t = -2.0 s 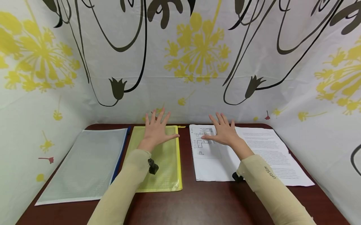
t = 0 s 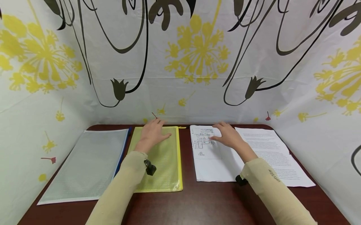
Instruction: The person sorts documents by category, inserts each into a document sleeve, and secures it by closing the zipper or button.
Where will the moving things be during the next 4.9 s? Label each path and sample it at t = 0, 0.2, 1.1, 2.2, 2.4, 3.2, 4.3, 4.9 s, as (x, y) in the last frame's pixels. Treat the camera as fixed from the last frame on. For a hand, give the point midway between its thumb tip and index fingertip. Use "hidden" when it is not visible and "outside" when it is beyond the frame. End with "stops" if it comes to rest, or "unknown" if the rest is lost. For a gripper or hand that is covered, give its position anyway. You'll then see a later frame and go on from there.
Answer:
left hand: (171, 129) (170, 129) (156, 131) (131, 136) (127, 137) (123, 149) (124, 153) (119, 147)
right hand: (215, 132) (217, 134) (226, 138) (239, 141) (241, 142) (240, 145) (241, 149) (239, 146)

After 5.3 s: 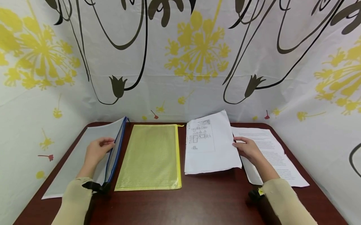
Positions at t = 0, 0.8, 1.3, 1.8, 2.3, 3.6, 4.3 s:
clear document sleeve with blue zipper: (86, 157) (97, 158) (103, 158) (109, 157) (113, 156) (120, 156) (121, 157)
paper with technical drawing: (210, 144) (204, 139) (205, 138) (201, 140) (195, 142) (177, 144) (172, 146)
left hand: (117, 142) (125, 142) (132, 142) (137, 142) (141, 141) (147, 141) (150, 141)
right hand: (236, 141) (230, 134) (232, 133) (227, 134) (220, 135) (203, 136) (200, 139)

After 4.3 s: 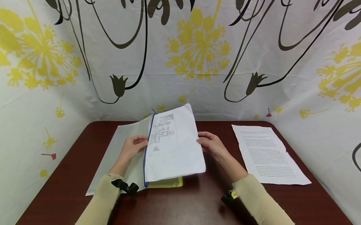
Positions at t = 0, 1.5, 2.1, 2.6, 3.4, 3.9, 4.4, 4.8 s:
clear document sleeve with blue zipper: (122, 156) (128, 153) (129, 153) (130, 153) (133, 154) (134, 154) (137, 155) (138, 156)
paper with technical drawing: (173, 144) (160, 147) (160, 148) (157, 148) (149, 152) (146, 153) (141, 154) (140, 155)
left hand: (151, 140) (155, 140) (156, 139) (157, 139) (161, 138) (162, 138) stops
right hand: (201, 137) (186, 141) (185, 140) (182, 140) (174, 142) (169, 142) (165, 144) (165, 145)

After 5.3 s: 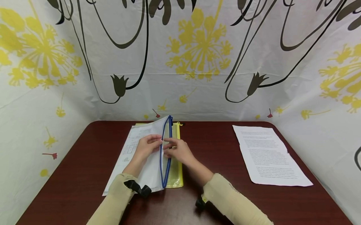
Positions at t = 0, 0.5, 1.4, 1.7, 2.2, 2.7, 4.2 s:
right hand: (166, 145) (171, 143) (180, 122) (178, 119) (176, 122) (183, 123) (184, 131)

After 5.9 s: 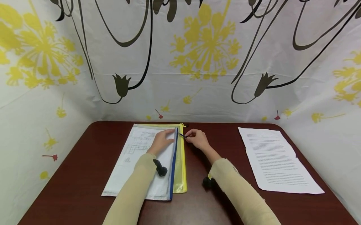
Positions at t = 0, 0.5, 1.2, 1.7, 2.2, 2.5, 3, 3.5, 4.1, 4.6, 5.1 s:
right hand: (189, 138) (188, 141) (187, 146) (188, 150) (188, 155) (188, 160) (188, 167) (188, 176) (187, 185) (186, 205) (186, 209)

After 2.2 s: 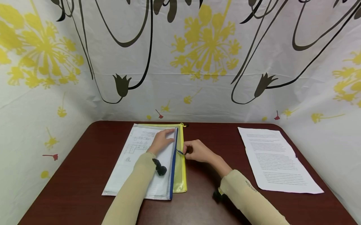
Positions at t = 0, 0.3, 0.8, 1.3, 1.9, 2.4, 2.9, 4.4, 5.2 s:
right hand: (188, 155) (188, 160) (188, 167) (188, 176) (187, 184) (186, 205) (186, 208) (189, 198) (193, 200)

